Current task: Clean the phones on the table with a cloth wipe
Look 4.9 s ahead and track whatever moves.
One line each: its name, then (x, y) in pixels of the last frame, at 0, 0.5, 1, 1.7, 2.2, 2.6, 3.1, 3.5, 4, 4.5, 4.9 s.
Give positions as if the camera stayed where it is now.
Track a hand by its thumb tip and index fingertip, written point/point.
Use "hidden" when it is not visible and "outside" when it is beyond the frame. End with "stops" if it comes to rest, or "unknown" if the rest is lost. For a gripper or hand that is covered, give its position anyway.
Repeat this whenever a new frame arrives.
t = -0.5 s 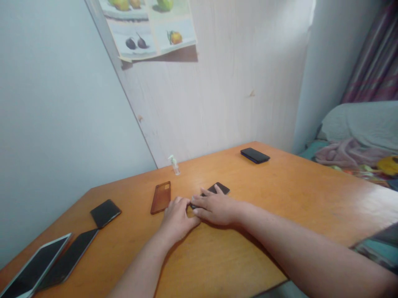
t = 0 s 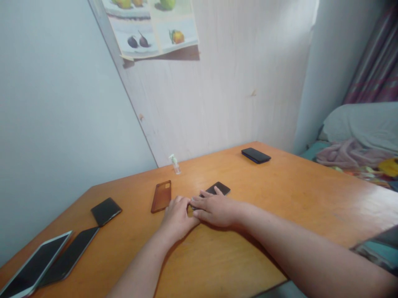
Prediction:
small white cloth wipe: hidden hidden hidden hidden hidden (226, 176) (225, 178) (225, 170) (221, 175) (216, 184) (217, 185)
left hand: (200, 215)/(193, 206) (201, 215)/(194, 206) (201, 215)/(194, 206) (202, 215)/(194, 206) (203, 215)/(194, 207) (202, 215)/(193, 206) (201, 215)/(194, 203) (196, 201)/(194, 209) (186, 196)/(190, 202) (201, 211)/(193, 200) (205, 216)/(195, 207)
right hand: (197, 212)/(192, 204) (199, 209)/(193, 204) (200, 209)/(195, 206) (209, 197)/(210, 194) (210, 199)/(210, 198) (229, 174)/(226, 175) (228, 177)/(226, 178) (229, 169)/(225, 169) (225, 172)/(222, 172) (221, 180)/(217, 180) (221, 181)/(219, 180)

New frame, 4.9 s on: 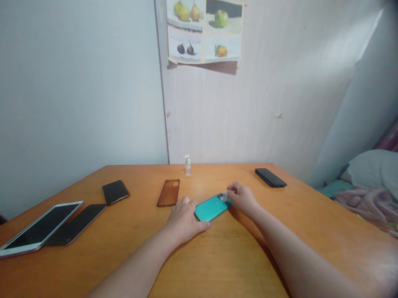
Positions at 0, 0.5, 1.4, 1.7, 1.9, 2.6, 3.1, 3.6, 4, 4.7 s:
right hand: (230, 193)/(228, 192) (228, 198)/(227, 199) (220, 206)/(216, 199) (219, 206)/(215, 197) (220, 204)/(218, 196) (212, 209)/(210, 200) (218, 213)/(217, 201) (227, 201)/(222, 200) (223, 203)/(222, 205) (228, 200)/(230, 204)

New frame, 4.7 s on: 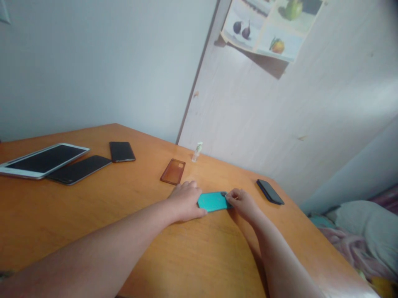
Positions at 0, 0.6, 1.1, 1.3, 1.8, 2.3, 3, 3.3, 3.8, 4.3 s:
small white cloth wipe: (228, 197) (220, 199) (224, 201) (227, 204) (221, 202) (220, 197) (215, 196) (218, 195) (207, 196) (205, 199)
left hand: (207, 213)/(199, 201) (207, 213)/(199, 200) (207, 213)/(199, 201) (207, 213)/(200, 201) (208, 214)/(200, 201) (208, 214)/(200, 201) (208, 214)/(199, 202) (208, 214)/(201, 201) (207, 214)/(204, 191) (207, 214)/(204, 193)
right hand: (227, 198)/(228, 202) (223, 201)/(223, 203) (226, 204)/(225, 204) (229, 205)/(229, 204) (226, 204)/(225, 202) (225, 202)/(220, 201) (220, 196)/(216, 195) (219, 196)/(214, 195) (211, 201)/(205, 200) (209, 201)/(205, 201)

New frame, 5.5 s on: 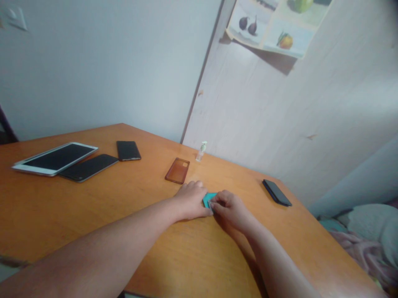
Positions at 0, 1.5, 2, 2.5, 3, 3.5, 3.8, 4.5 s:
small white cloth wipe: (212, 205) (229, 205) (238, 202) (232, 199) (228, 200) (233, 196) (224, 199) (231, 196)
right hand: (216, 203)/(216, 206) (228, 208)/(231, 208) (239, 202)/(239, 203) (234, 197)/(234, 197) (230, 200)/(229, 201) (234, 198)/(231, 198) (229, 200)/(225, 200) (232, 198)/(230, 199)

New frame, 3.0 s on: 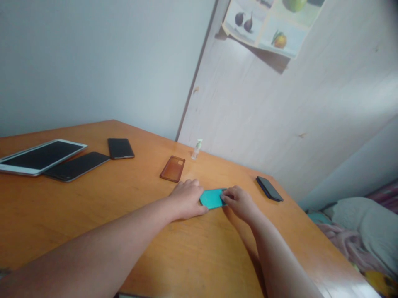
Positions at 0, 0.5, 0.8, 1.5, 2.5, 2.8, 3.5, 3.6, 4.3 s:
teal-backed smartphone: (216, 198) (215, 198) (216, 199) (215, 198) (214, 198) (218, 201) (222, 211) (222, 211) (214, 204)
small white cloth wipe: (223, 198) (228, 194) (219, 196) (226, 193) (219, 197) (228, 193) (216, 196) (217, 194) (207, 190)
left hand: (209, 210)/(202, 199) (208, 210)/(202, 199) (208, 210)/(201, 199) (209, 211)/(202, 200) (208, 211)/(202, 199) (212, 218)/(206, 207) (208, 197)/(210, 197) (215, 199)/(218, 195) (205, 191)/(206, 194)
right hand: (225, 197)/(224, 199) (229, 196)/(226, 196) (224, 197)/(221, 197) (227, 195)/(225, 196) (221, 201)/(220, 202) (232, 193)/(230, 195) (219, 195)/(220, 192) (218, 195)/(218, 192) (221, 196)/(223, 195)

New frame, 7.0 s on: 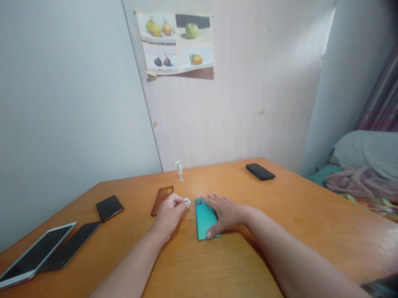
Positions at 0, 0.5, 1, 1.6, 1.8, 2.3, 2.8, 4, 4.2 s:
small white cloth wipe: (187, 202) (185, 206) (191, 202) (192, 203) (192, 197) (195, 228) (198, 202) (202, 208) (202, 224)
left hand: (190, 201)/(184, 205) (187, 207)/(185, 198) (193, 203)/(195, 203) (193, 203)/(194, 205) (193, 198)/(194, 199) (197, 229)/(198, 232) (197, 206)/(199, 208) (202, 211)/(204, 214) (204, 226)/(204, 231)

